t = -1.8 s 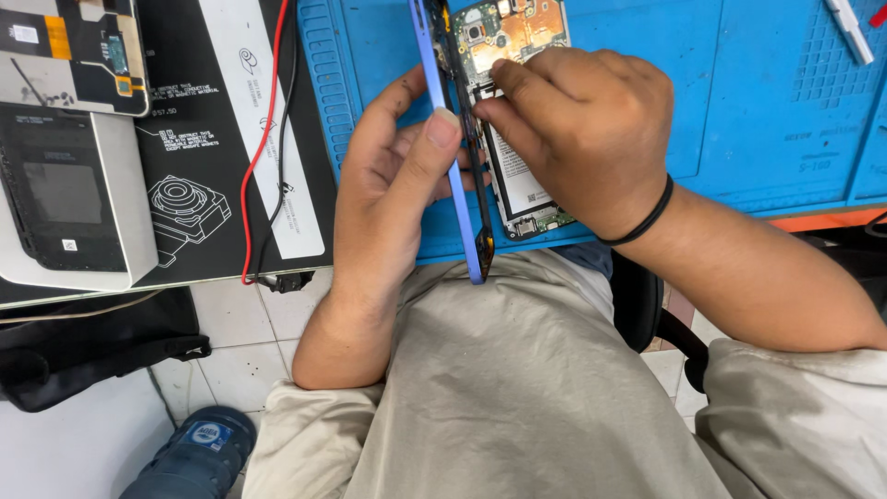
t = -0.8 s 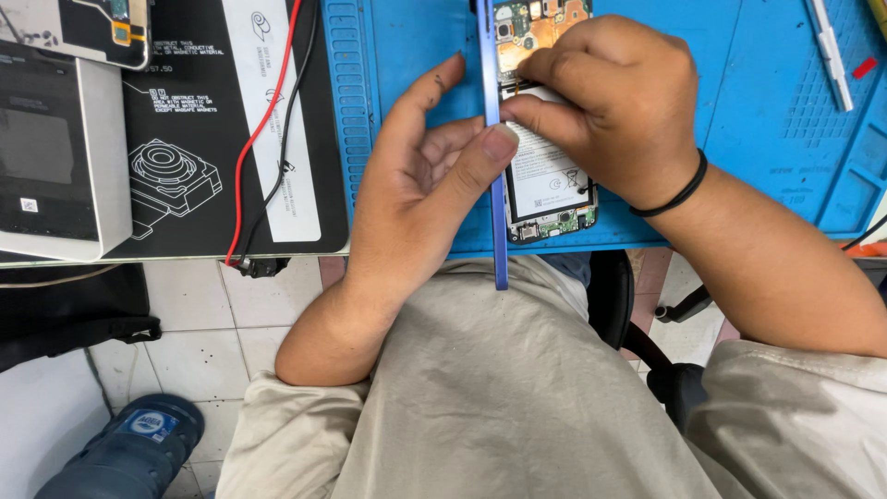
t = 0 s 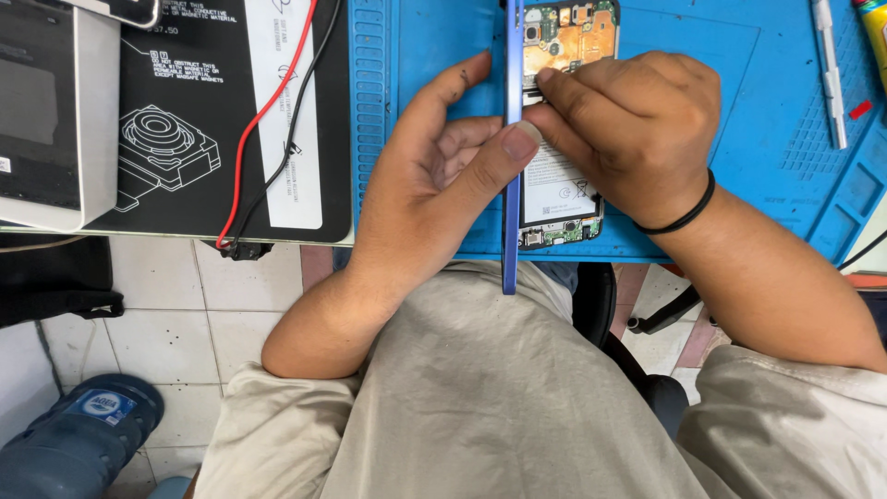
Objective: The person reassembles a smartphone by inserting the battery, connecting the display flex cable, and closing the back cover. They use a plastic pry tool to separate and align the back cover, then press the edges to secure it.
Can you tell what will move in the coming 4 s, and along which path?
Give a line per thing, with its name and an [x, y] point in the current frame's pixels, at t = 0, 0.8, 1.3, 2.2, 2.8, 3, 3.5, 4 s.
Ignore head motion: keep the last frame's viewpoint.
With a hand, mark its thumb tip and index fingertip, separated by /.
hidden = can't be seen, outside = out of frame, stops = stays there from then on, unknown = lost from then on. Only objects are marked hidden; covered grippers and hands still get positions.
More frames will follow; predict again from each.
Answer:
right hand: [534, 113]/[549, 83] [531, 116]/[537, 72] [538, 112]/[546, 89] [531, 113]/[540, 77] [525, 120]/[533, 75] [525, 121]/[532, 76] [534, 114]/[549, 75] [533, 112]/[557, 79]

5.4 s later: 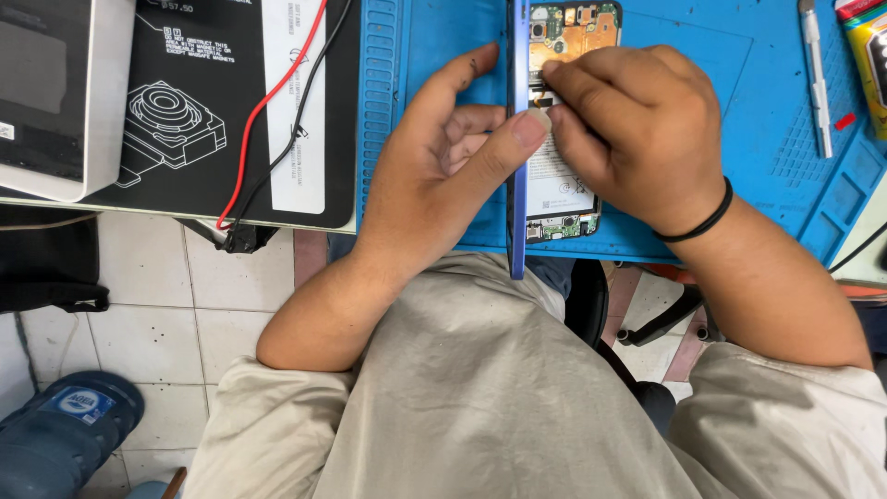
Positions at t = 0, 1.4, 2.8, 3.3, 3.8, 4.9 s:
blue phone housing frame: [518, 111] [536, 108] [532, 101] [596, 115] [592, 151] [612, 167]
smartphone body with screen and battery: [565, 122] [625, 126] [575, 102] [590, 150] [586, 172] [603, 192]
left hand: [525, 137]/[495, 52] [543, 140]/[519, 56] [574, 176]/[566, 50] [538, 178]/[565, 117] [547, 201]/[575, 148] [531, 205]/[563, 149]
right hand: [567, 111]/[553, 72] [630, 169]/[668, 85] [510, 248]/[588, 94] [691, 124]/[767, 54] [678, 201]/[758, 117] [651, 225]/[786, 133]

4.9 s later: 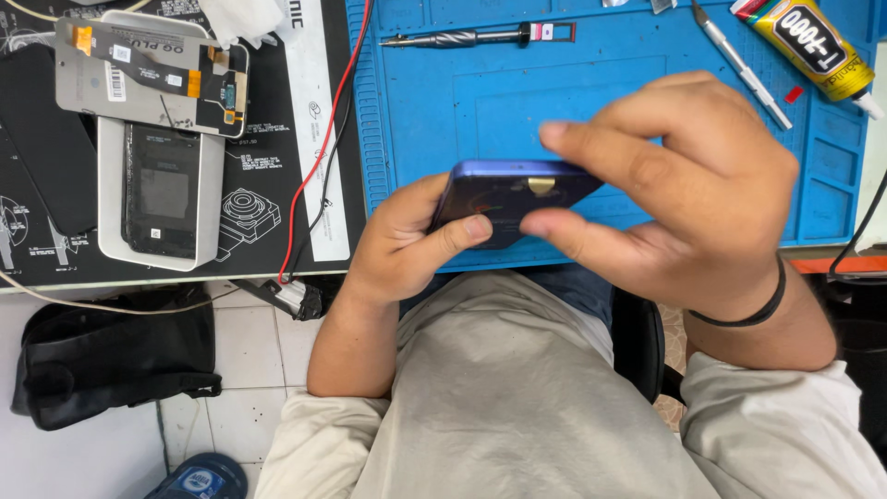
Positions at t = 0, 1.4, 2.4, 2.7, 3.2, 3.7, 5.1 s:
blue phone housing frame: [510, 187] [437, 128] [528, 187] [532, 184] [515, 193] [512, 163] [496, 189]
smartphone body with screen and battery: [510, 205] [425, 129] [529, 199] [530, 197] [520, 204] [510, 181] [484, 192]
left hand: [481, 227]/[495, 184] [393, 140]/[405, 107] [500, 216]/[480, 197] [501, 196]/[486, 151] [497, 201]/[492, 174] [482, 179]/[465, 126] [477, 163]/[461, 76]
right hand: [529, 217]/[563, 142] [463, 221]/[536, 223] [524, 198]/[567, 168] [515, 207]/[543, 155] [526, 221]/[545, 174] [552, 189]/[580, 151] [492, 164]/[562, 180]

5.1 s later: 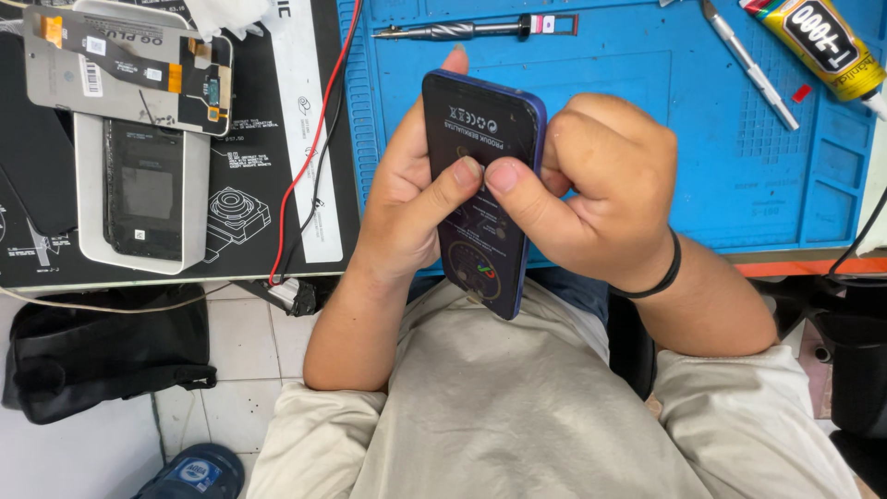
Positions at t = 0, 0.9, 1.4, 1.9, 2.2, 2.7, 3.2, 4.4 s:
blue phone housing frame: [493, 194] [493, 194] [476, 187] [491, 196] [492, 209] [473, 218] [398, 196] [447, 164]
smartphone body with screen and battery: [481, 197] [480, 198] [461, 187] [480, 200] [483, 209] [465, 218] [403, 192] [423, 166]
left hand: [473, 166]/[457, 73] [466, 156]/[476, 104] [448, 140]/[456, 94] [470, 162]/[468, 107] [479, 174]/[457, 95] [436, 154]/[481, 106] [358, 137]/[431, 84] [364, 110]/[381, 93]
right hand: [488, 168]/[562, 186] [480, 195]/[553, 215] [478, 225]/[546, 240] [484, 214]/[556, 217] [498, 192]/[563, 215] [443, 288]/[495, 227] [388, 320]/[378, 222] [502, 243]/[479, 181]

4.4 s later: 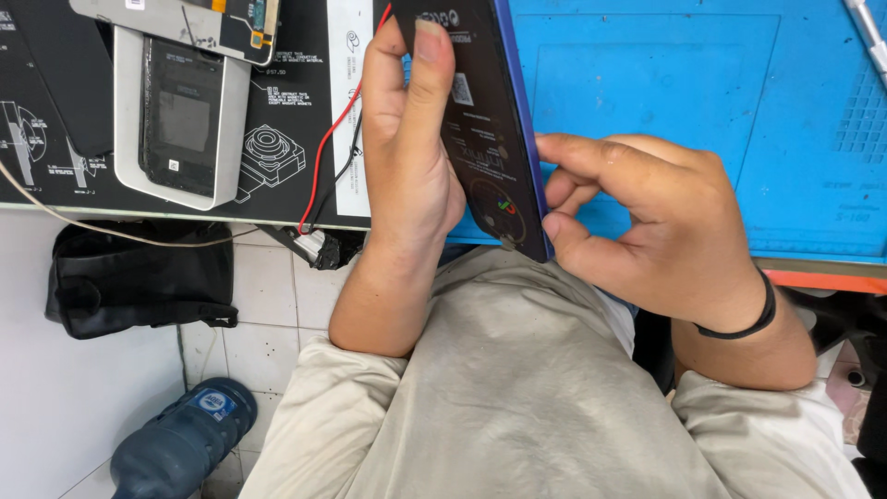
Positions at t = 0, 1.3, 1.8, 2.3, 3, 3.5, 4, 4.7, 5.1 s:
blue phone housing frame: [506, 118] [558, 116] [557, 131] [588, 102] [616, 132] [622, 37] [504, 83] [552, 100] [545, 88]
smartphone body with screen and battery: [478, 118] [544, 129] [545, 146] [576, 114] [604, 144] [599, 39] [483, 88] [529, 102] [542, 88]
left hand: [423, 46]/[442, 32] [578, 154]/[557, 12] [580, 176]/[588, 38] [604, 129]/outside [588, 200]/outside [557, 146]/[455, 5] [516, 102]/[450, 26] [565, 135]/[491, 3] [552, 121]/[485, 18]
right hand: [552, 214]/[539, 140] [658, 153]/[652, 103] [652, 181]/[620, 125] [672, 142]/[604, 53] [664, 148]/[630, 77] [729, 144]/[774, 93] [584, 195]/[603, 168] [583, 191]/[590, 155] [577, 180]/[619, 100]

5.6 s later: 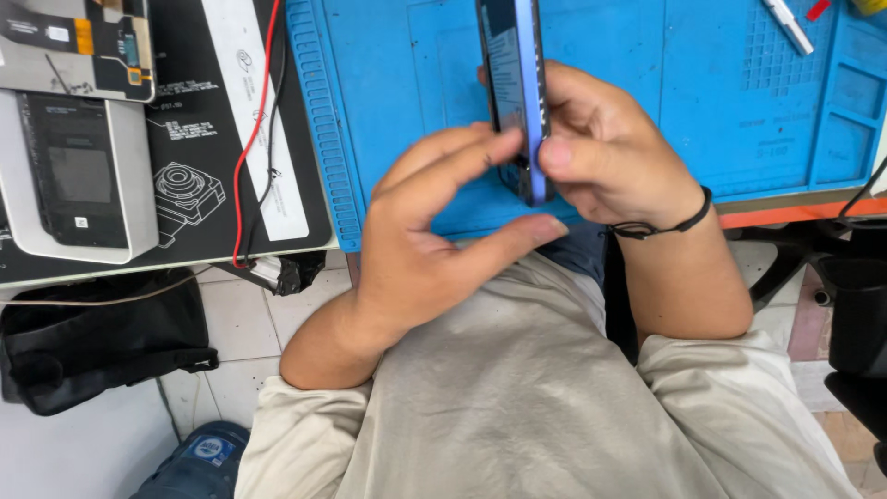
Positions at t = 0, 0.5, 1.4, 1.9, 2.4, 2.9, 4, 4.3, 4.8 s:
blue phone housing frame: [521, 76] [522, 87] [509, 100] [477, 87] [494, 76] [508, 77] [508, 73] [506, 71] [521, 56]
smartphone body with screen and battery: [513, 69] [509, 84] [496, 94] [464, 83] [481, 75] [495, 76] [496, 72] [497, 71] [513, 60]
left hand: [544, 222]/[515, 138] [540, 227]/[522, 172] [518, 238]/[500, 206] [540, 220]/[512, 195] [546, 227]/[534, 195] [533, 225]/[537, 193] [535, 226]/[530, 191] [538, 233]/[535, 197] [541, 224]/[536, 192]
right hand: [552, 148]/[496, 87] [578, 151]/[511, 153] [594, 195]/[508, 130] [565, 199]/[567, 113] [573, 182]/[583, 133] [569, 197]/[578, 131] [564, 177]/[573, 135] [569, 154]/[587, 126] [574, 200]/[593, 118]

